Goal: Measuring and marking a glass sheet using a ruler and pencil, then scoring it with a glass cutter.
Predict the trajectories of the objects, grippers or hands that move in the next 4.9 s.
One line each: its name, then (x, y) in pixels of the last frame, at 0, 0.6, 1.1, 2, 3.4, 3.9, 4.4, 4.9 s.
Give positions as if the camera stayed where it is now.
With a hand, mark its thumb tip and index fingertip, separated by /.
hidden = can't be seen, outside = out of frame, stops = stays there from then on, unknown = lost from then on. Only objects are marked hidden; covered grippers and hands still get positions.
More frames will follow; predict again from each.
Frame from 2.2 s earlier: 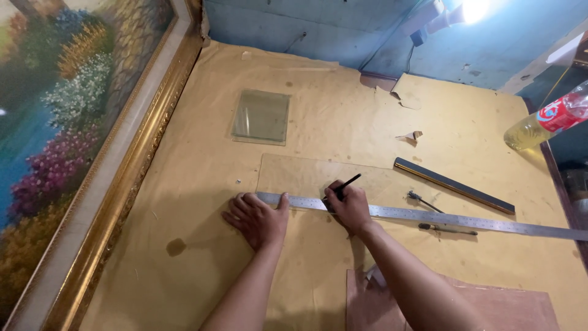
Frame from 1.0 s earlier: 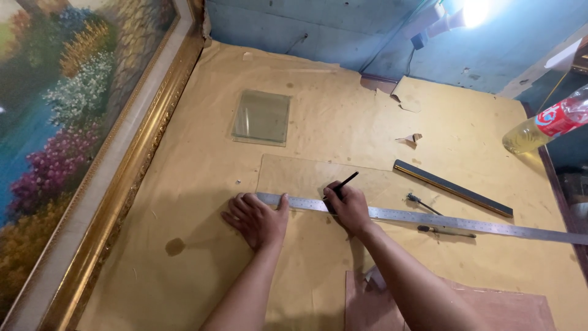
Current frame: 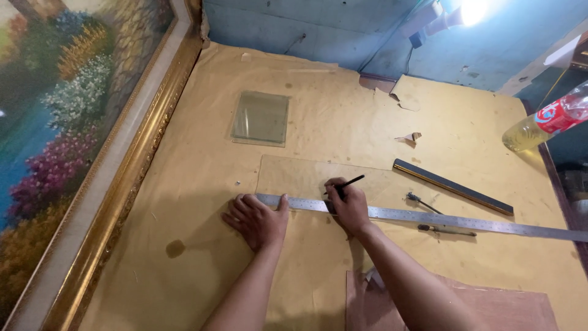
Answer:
long steel ruler: (412, 216) (410, 216) (413, 217) (418, 225) (424, 182) (413, 179) stops
black marking pen: (345, 185) (339, 186) (351, 176) (467, 236) (402, 153) (342, 154) stops
left hand: (283, 200)/(255, 201) (282, 201)/(255, 201) (284, 200)/(256, 200) (284, 201)/(251, 203) (281, 170)/(257, 170) stops
right hand: (330, 187)/(327, 185) (322, 191)/(324, 194) (336, 178)/(333, 184) (465, 240)/(454, 225) (385, 148)/(376, 147) (328, 157)/(327, 159) stops

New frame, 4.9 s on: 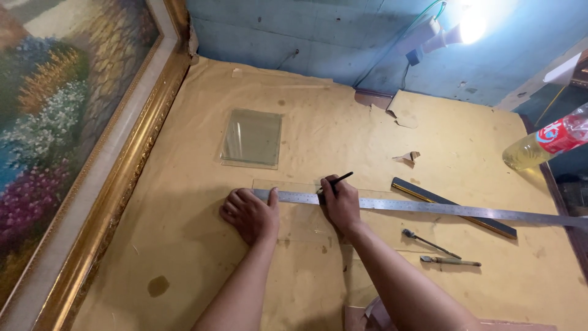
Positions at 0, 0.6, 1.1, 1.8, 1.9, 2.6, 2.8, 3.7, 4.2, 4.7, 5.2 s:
long steel ruler: (413, 207) (427, 212) (420, 219) (443, 293) (448, 303) (446, 294) stops
black marking pen: (336, 181) (387, 182) (434, 211) (459, 282) (463, 287) (465, 309) stops
black and gold frame strip: (454, 207) (454, 207) (454, 207) (454, 207) (454, 207) (454, 207) (455, 214) (351, 227) (314, 227) stops
left hand: (275, 193)/(250, 195) (280, 195)/(255, 192) (302, 213)/(293, 199) (294, 282)/(285, 259) (302, 290)/(290, 265) (315, 303)/(304, 274) (314, 307)/(301, 275) (318, 273)/(298, 238) (303, 247)/(299, 235) (320, 235)/(315, 200) (320, 234)/(317, 198)
right hand: (323, 181)/(322, 184) (382, 180)/(375, 177) (432, 224)/(431, 207) (452, 294)/(446, 275) (451, 301)/(446, 281) (483, 255)/(473, 242) (503, 250)/(480, 223) (349, 282)/(361, 254) (309, 280)/(328, 253) (312, 291)/(324, 259) (310, 290)/(323, 258)

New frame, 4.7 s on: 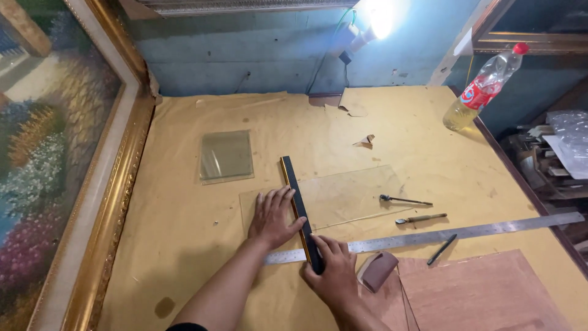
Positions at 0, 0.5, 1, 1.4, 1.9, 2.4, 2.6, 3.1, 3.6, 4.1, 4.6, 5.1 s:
thin black swab stick: (406, 200) (406, 200) (406, 200) (406, 200) (406, 200) (406, 200) (406, 200) (406, 200) (401, 200) (356, 201) (325, 229) (313, 189)
left hand: (304, 219)/(293, 190) (303, 218)/(294, 188) (303, 218)/(294, 187) (304, 218)/(294, 188) (304, 218)/(294, 188) (305, 218)/(294, 190) (307, 219)/(293, 188) (308, 235)/(295, 186) (307, 234)/(296, 190) (309, 233)/(297, 189) (312, 236)/(297, 187) (301, 218)/(299, 187)
right hand: (307, 266)/(311, 235) (305, 266)/(310, 236) (305, 265)/(311, 234) (306, 265)/(312, 233) (306, 265)/(312, 234) (307, 266)/(312, 235) (306, 267)/(312, 235) (305, 264)/(310, 235) (421, 197)/(415, 190) (369, 217)/(365, 211) (341, 243)/(332, 238) (323, 199)/(316, 195)

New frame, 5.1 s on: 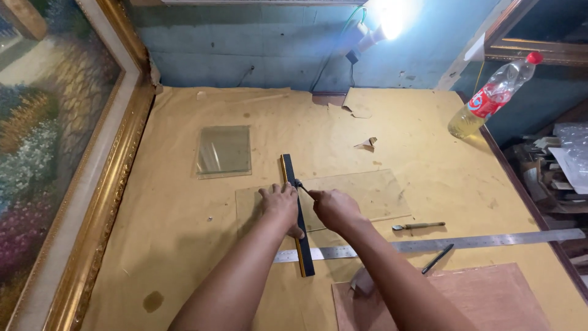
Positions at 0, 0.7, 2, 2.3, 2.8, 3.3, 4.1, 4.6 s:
thin black swab stick: (309, 192) (370, 194) (383, 186) stops
brass-handled glass cutter: (419, 225) (419, 225) (315, 226) (304, 229) (292, 184) stops
left hand: (295, 221)/(295, 189) (302, 237)/(293, 191) (300, 235)/(295, 191) (294, 222)/(295, 190) (301, 237)/(293, 192) (303, 238)/(293, 193) (293, 228)/(295, 193) (287, 208)/(296, 195)
right hand: (319, 203)/(312, 198) (389, 196)/(386, 196) (321, 231)/(318, 227) (316, 233)/(318, 231) (311, 191)/(311, 184) (307, 189)/(305, 180) (307, 186)/(305, 178) (305, 184)/(304, 177)

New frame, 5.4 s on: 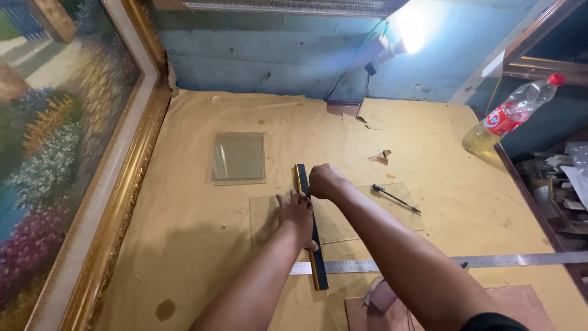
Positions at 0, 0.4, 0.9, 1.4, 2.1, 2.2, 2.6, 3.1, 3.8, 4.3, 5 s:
long steel ruler: (455, 262) (455, 262) (455, 262) (455, 262) (455, 262) (455, 262) (455, 262) (455, 262) (455, 262) (455, 262) (410, 269)
black and gold frame strip: (312, 226) (313, 227) (315, 229) (307, 213) (354, 257) stops
brass-handled glass cutter: (310, 194) (324, 218) (344, 253) (345, 228) (363, 222) (349, 222) (336, 233) (346, 222) (343, 220) (344, 220) (348, 219)
small clear glass piece: hidden hidden hidden (282, 226) (285, 225) (287, 225) (290, 226) (283, 221) (237, 158) (236, 161) (235, 166)
left hand: (313, 233)/(311, 205) (312, 234)/(311, 203) (319, 250)/(309, 204) (308, 263)/(293, 237) (281, 230)/(252, 224) (282, 225)/(254, 223) (267, 214)/(239, 225) (260, 211)/(264, 215) (235, 161)/(231, 155) (236, 171)/(240, 178) (268, 273)/(272, 262)
right hand: (312, 190)/(315, 188) (322, 226)/(324, 228) (337, 263)/(346, 261) (344, 253)/(347, 241) (366, 234)/(361, 224) (351, 235)/(345, 224) (327, 248)/(319, 235) (342, 232)/(330, 225) stops

